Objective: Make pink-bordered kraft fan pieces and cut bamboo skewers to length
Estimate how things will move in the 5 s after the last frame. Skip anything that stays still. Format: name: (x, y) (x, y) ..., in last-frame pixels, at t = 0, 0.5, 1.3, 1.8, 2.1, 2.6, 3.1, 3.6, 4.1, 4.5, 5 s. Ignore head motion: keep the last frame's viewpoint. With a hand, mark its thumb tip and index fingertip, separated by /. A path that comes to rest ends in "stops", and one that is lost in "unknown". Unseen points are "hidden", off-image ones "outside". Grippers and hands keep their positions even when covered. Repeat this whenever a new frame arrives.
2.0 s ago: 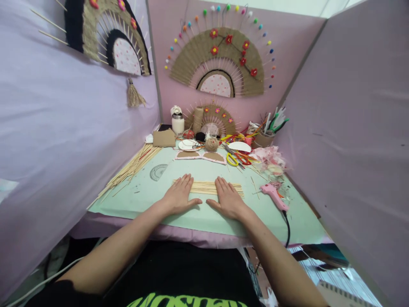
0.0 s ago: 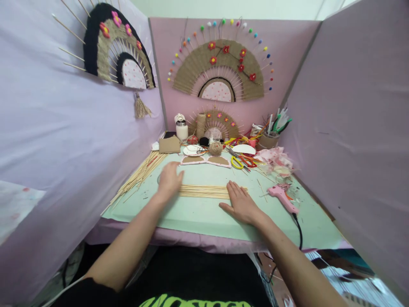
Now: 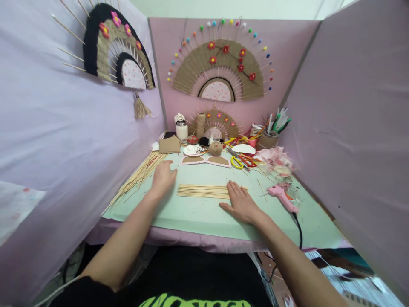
green and black pruning shears: (281, 127) (281, 127) (281, 127) (281, 127) (281, 127) (281, 127) (281, 127) (281, 127) (281, 127) (289, 114) (275, 128)
left hand: (178, 171)/(175, 163) (168, 176)/(161, 171) (209, 180)/(211, 181) (225, 197)/(218, 180) (225, 197)/(218, 180) (226, 197)/(217, 179) (225, 198)/(217, 179) (225, 200)/(216, 181) (224, 200)/(217, 182) (224, 199)/(217, 181) (227, 196)/(218, 176)

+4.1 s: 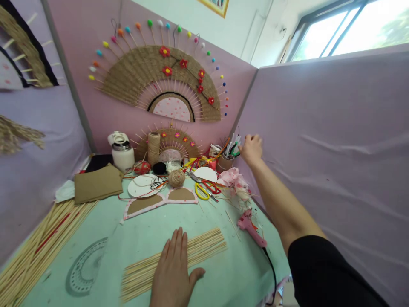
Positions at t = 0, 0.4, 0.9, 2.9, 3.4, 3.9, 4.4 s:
green and black pruning shears: (238, 150) (244, 143) (246, 169) (178, 240) (183, 240) stops
left hand: (199, 264)/(186, 234) (199, 264)/(186, 234) (204, 264)/(188, 230) (187, 241)/(196, 239) (191, 240)/(199, 234) stops
right hand: (240, 144)/(246, 138) (250, 136)/(249, 141) (273, 169)/(271, 173) outside (293, 302)/(291, 304) unknown

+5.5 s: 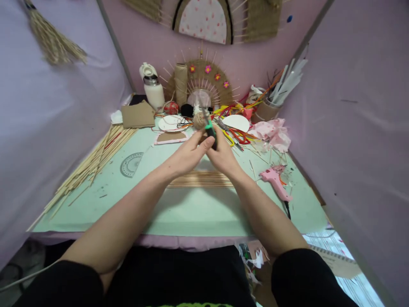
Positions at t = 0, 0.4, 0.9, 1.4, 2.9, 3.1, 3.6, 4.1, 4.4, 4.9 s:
green and black pruning shears: (208, 126) (224, 132) (205, 142) (199, 143) (208, 143) (242, 128) (240, 128) (214, 147) (198, 158) (195, 158)
single bamboo skewer: hidden hidden hidden hidden hidden hidden hidden (182, 140) (173, 128) (173, 128)
left hand: (212, 139)/(213, 134) (196, 159)/(195, 161) (190, 150)/(193, 143) (187, 149)/(193, 143) (196, 148)/(198, 145) (197, 161)/(197, 163) (196, 169)/(195, 172) (175, 145)/(179, 145) (154, 134)/(161, 128) (162, 136)/(170, 130)
right hand: (202, 145)/(207, 123) (217, 143)/(212, 132) (199, 147)/(197, 153) (196, 152)/(192, 154) (213, 157)/(204, 138) (232, 139)/(228, 129) (234, 137)/(231, 127) unknown

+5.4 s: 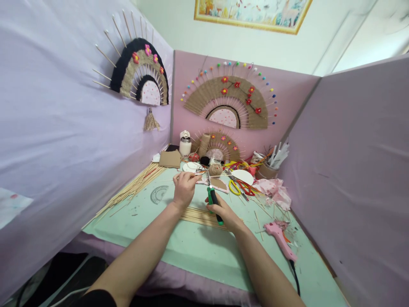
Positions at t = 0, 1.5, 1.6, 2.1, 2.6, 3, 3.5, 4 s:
green and black pruning shears: (213, 197) (230, 185) (228, 185) (225, 189) (226, 187) (224, 190) (209, 194) (208, 195)
right hand: (209, 205)/(207, 200) (226, 192)/(224, 185) (225, 193)/(223, 186) (221, 196)/(218, 189) (221, 195)/(220, 188) (219, 196)/(218, 187) (207, 211)/(207, 186) (208, 212)/(208, 186)

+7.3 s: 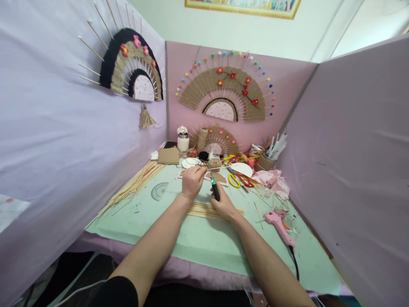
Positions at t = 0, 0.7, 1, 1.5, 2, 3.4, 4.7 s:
green and black pruning shears: (214, 185) (213, 185) (213, 185) (213, 185) (213, 185) (253, 178) (255, 178)
single bamboo skewer: (204, 170) (203, 170) (203, 170) (203, 170) (204, 170) (203, 193) (204, 159)
left hand: (206, 171)/(207, 169) (206, 172)/(207, 171) (206, 172)/(207, 171) (206, 172)/(207, 171) (206, 172)/(207, 171) (213, 193)/(212, 196) (206, 158)/(210, 159)
right hand: (212, 199)/(209, 183) (212, 201)/(208, 184) (212, 201)/(208, 183) (212, 201)/(209, 181) (212, 201)/(208, 185) (244, 181)/(248, 176) (242, 181)/(250, 174)

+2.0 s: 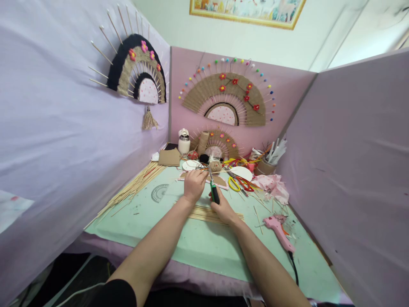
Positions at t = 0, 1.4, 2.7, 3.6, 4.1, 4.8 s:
green and black pruning shears: (213, 188) (253, 183) (255, 182) (247, 180) (244, 179) (239, 180)
single bamboo skewer: (204, 173) (204, 196) (206, 162) (213, 164) (210, 164) (208, 163)
left hand: (207, 175)/(208, 174) (213, 196)/(212, 199) (208, 161)/(212, 162) (212, 183)/(212, 183) stops
right hand: (212, 204)/(208, 188) (244, 185)/(248, 180) (243, 185)/(250, 178) (236, 185)/(241, 180) (233, 186)/(238, 178) (229, 189)/(233, 181)

